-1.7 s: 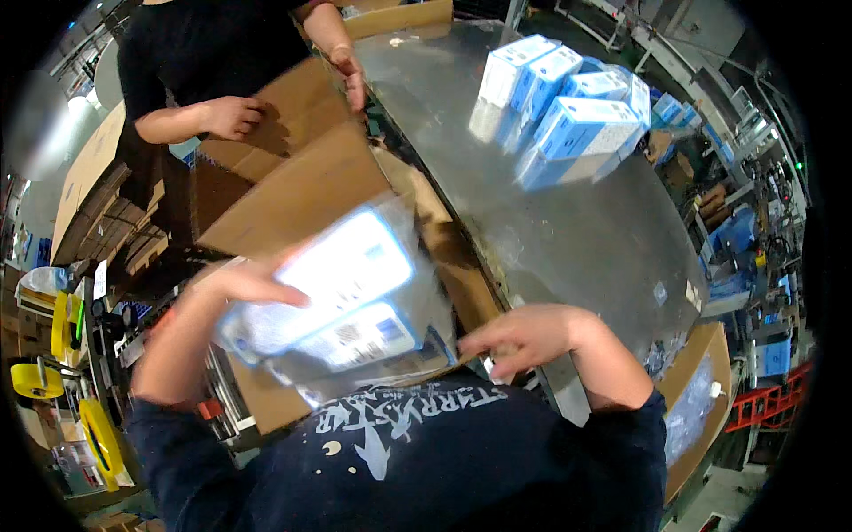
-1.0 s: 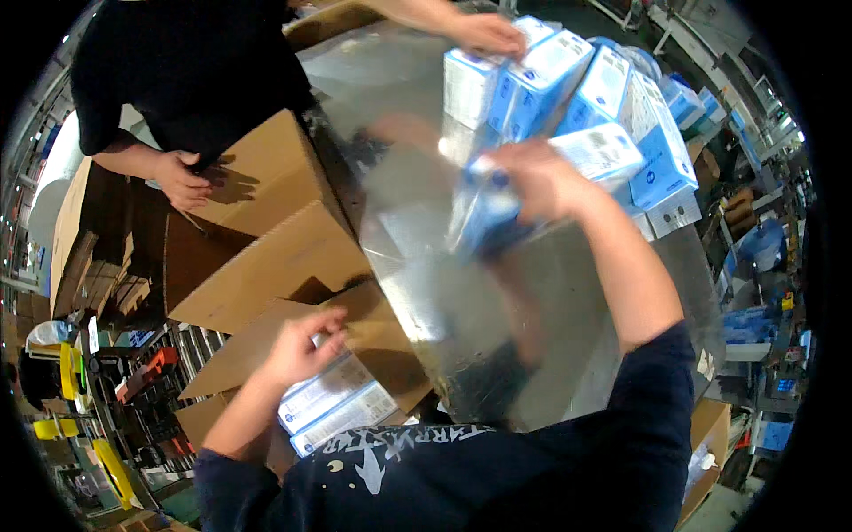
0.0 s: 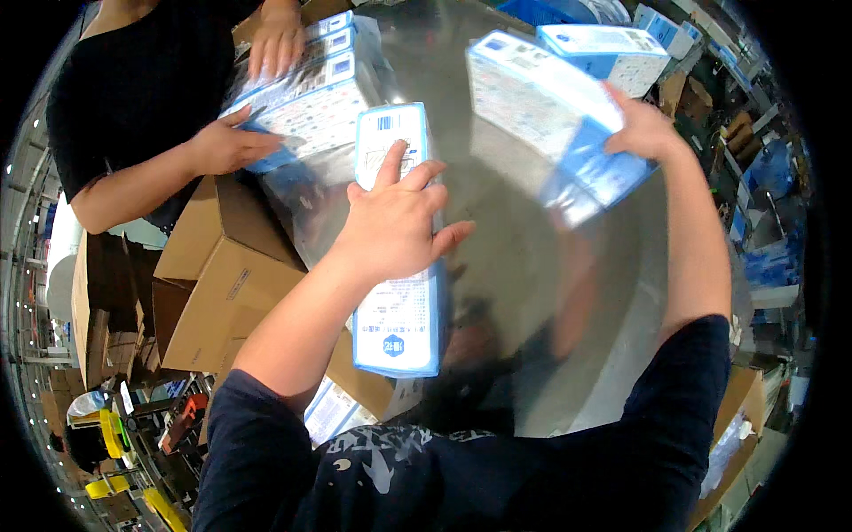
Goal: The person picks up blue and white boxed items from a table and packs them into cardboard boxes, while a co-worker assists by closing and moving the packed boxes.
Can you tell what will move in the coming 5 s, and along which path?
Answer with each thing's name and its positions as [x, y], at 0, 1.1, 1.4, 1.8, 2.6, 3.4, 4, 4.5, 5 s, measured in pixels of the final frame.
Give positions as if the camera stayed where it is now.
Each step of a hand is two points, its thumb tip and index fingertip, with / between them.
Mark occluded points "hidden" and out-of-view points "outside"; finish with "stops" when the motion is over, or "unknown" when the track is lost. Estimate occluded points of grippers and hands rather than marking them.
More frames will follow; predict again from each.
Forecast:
blue and white tissue pack: [397, 239] [379, 281] [391, 314] [323, 334] [300, 396] [298, 397] [291, 394] hidden hidden
blue and white tissue pack: [559, 122] [463, 290] [472, 354] [402, 386] [334, 428] [328, 434] [315, 435] [290, 432] hidden
blue and white tissue pack: [606, 56] [560, 216] [558, 341] [524, 432] [366, 454] [362, 458] [335, 465] hidden hidden
brown cardboard box: [357, 383] [357, 383] [357, 383] [357, 383] [357, 383] [319, 435] [290, 445] [270, 464] [275, 466]
left hand: [456, 231]/[437, 193] [427, 294]/[420, 232] [395, 349]/[397, 295] [347, 414]/[345, 356] [329, 445]/[313, 405] [291, 477]/[291, 474] [250, 473]/[236, 457] [315, 491]/[302, 458] [267, 433]/[258, 412]
right hand: [611, 150]/[603, 88] [555, 302]/[543, 259] [568, 326]/[569, 276] [516, 425]/[538, 371] [579, 417]/[596, 397] [415, 415]/[400, 390] [415, 414]/[413, 381] [349, 441]/[342, 430] [351, 394]/[350, 371]

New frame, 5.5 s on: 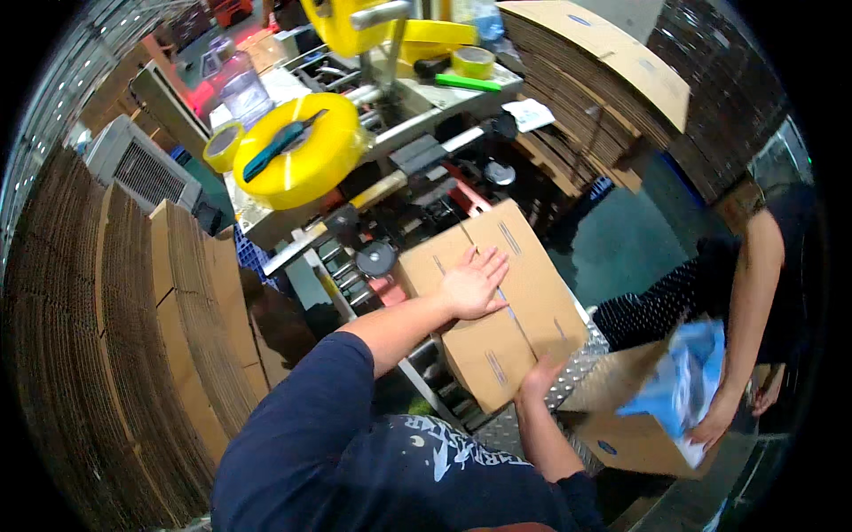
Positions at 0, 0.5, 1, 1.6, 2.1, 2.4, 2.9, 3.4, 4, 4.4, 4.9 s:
brown cardboard box: [493, 303] [434, 238] [381, 366] [381, 366] hidden hidden hidden hidden hidden hidden hidden
brown cardboard box: hidden hidden hidden hidden hidden hidden outside outside [578, 516] [573, 506] [556, 470]
left hand: [505, 300]/[506, 261] [473, 299]/[477, 255] [414, 402]/[418, 366] unknown
right hand: [551, 352]/[568, 349] [506, 261]/[529, 252] [515, 461]/[513, 454] [488, 518]/[489, 509] outside/[452, 531] outside outside outside [672, 497]/[689, 482] [628, 520]/[645, 505] [609, 522]/[600, 502]

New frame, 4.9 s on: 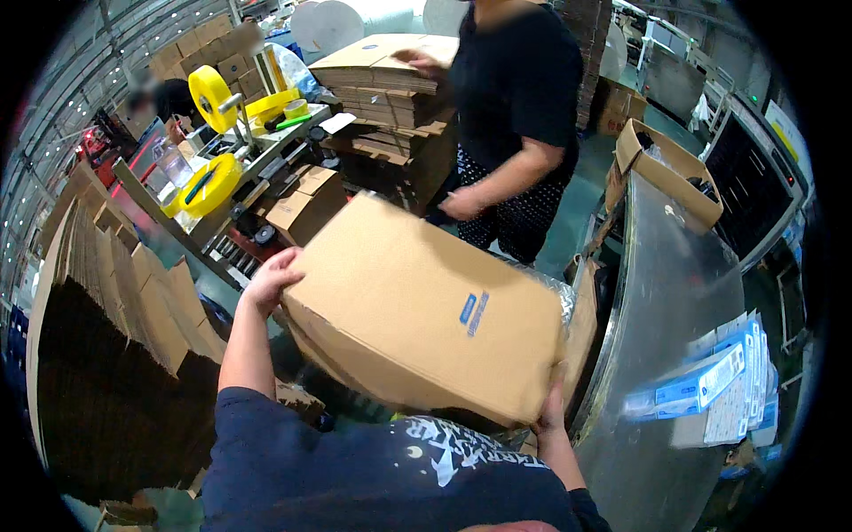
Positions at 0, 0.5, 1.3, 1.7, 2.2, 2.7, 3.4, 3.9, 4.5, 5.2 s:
brown cardboard box: [423, 313] [480, 344] [498, 357] stops
blue and white tissue pack: [690, 388] [690, 388] [700, 360] [688, 338] [704, 323] [654, 364] [664, 354] [497, 297] [451, 340] hidden
blue and white tissue pack: hidden hidden [742, 367] [731, 363] [721, 331] [681, 390] [686, 400] [476, 345] [444, 374] hidden
blue and white tissue pack: hidden hidden [762, 358] [762, 358] [747, 336] [716, 408] [705, 438] [479, 387] [442, 407] hidden
bunch of three blue and white tissue packs: hidden hidden hidden hidden hidden [766, 342] [766, 342] [766, 342] [766, 342] [726, 378]
left hand: [312, 287]/[319, 269] [406, 340]/[418, 322] [432, 368]/[437, 355] [679, 365]/[695, 329] [704, 354]/[713, 329] [662, 382]/[678, 353] [627, 393]/[667, 343] [496, 297]/[513, 279] [429, 363]/[461, 341] [725, 379]/[734, 358]
right hand: [560, 371]/[543, 364] [559, 412]/[585, 386] [707, 348]/[727, 339] [722, 368]/[731, 363] [728, 366]/[738, 367] [693, 434]/[694, 423] [643, 478]/[671, 463] [549, 457]/[562, 417] [710, 390]/[724, 381] [731, 431]/[754, 415]

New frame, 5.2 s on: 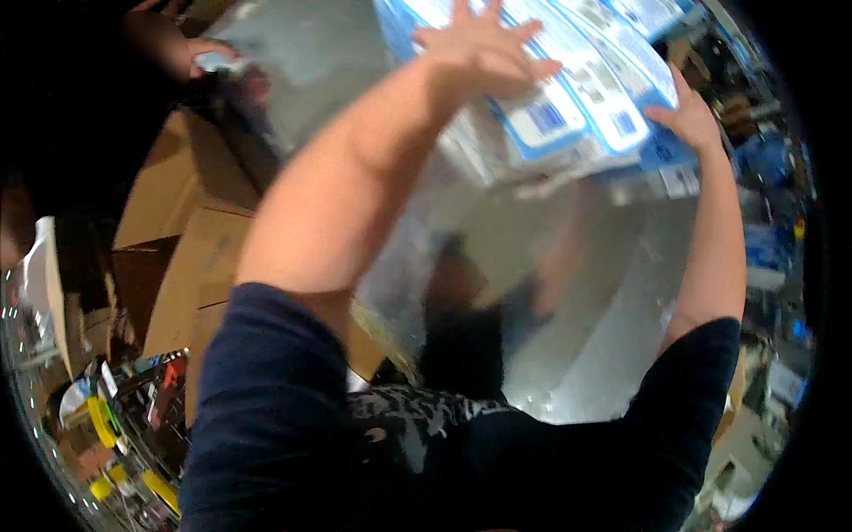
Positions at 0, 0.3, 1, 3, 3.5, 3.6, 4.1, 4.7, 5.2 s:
brown cardboard box: [293, 366] [293, 366] [293, 366] [293, 366] [293, 366] [293, 366] [285, 430] [296, 430] [240, 378]
bunch of three blue and white tissue packs: [546, 86] [690, 111] hidden [274, 486] [248, 507] [245, 504] [259, 513] [249, 518] hidden
left hand: [554, 74]/[539, 28] [572, 121]/[571, 66] [276, 466]/[218, 303] [381, 347]/[360, 315] [353, 409]/[343, 397] [343, 409]/[336, 400] [251, 478]/[242, 468] [295, 442]/[258, 433] [191, 366]/[179, 356]
right hand: [653, 108]/[671, 61] [646, 137]/[676, 99] [606, 331]/[569, 306] [661, 354]/[665, 354] [350, 390]/[347, 367] [350, 389]/[343, 367] [361, 381]/[347, 362] [281, 386]/[292, 370] [276, 358]/[282, 340]

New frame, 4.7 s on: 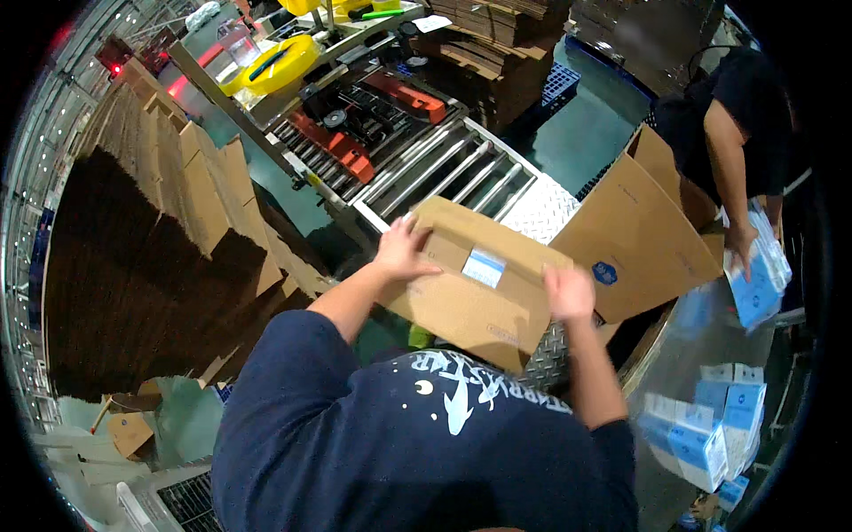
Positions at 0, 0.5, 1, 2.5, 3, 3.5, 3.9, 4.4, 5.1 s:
brown cardboard box: [473, 282] [511, 240] [442, 148] hidden hidden hidden hidden hidden hidden
brown cardboard box: hidden hidden hidden [73, 205] [53, 155] [466, 105] [560, 263] [585, 256] [613, 295]
left hand: [434, 272]/[428, 226] [491, 152]/[490, 135] [427, 105]/[419, 79] [84, 170]/[71, 170] unknown
right hand: [543, 276]/[553, 283] [542, 260]/[544, 259] [467, 125]/[487, 122] outside/[648, 531] [608, 513]/[627, 483] [629, 504]/[673, 455] [613, 512]/[680, 459] [655, 324]/[674, 308] [669, 330]/[666, 317]

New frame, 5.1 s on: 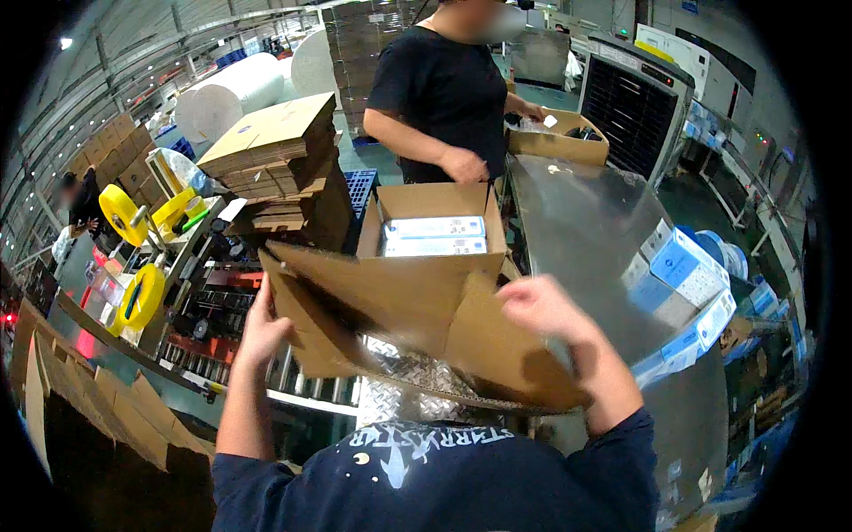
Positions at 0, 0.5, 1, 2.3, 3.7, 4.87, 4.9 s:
brown cardboard box: [419, 330] [423, 340] [461, 361] [390, 378] [391, 371] stops
blue and white tissue pack: [686, 263] [686, 263] [686, 263] [686, 263] [701, 255] [508, 206] [499, 212]
blue and white tissue pack: [686, 339] [686, 339] [686, 339] [686, 339] [686, 339] [553, 289] [530, 300]
blue and white tissue pack: hidden hidden hidden [710, 294] [713, 331] [575, 360] [536, 359]
left hand: [301, 320]/[284, 269] [326, 397]/[362, 378] [348, 356]/[358, 347] [337, 397]/[332, 369] [621, 315]/[620, 293] [435, 234]/[465, 215] [422, 236]/[453, 223]
right hand: [514, 306]/[506, 300] [438, 346]/[439, 326] [490, 350]/[502, 331] [472, 409]/[489, 381] [698, 340]/[703, 336] [538, 430]/[543, 401] [526, 445]/[525, 417]

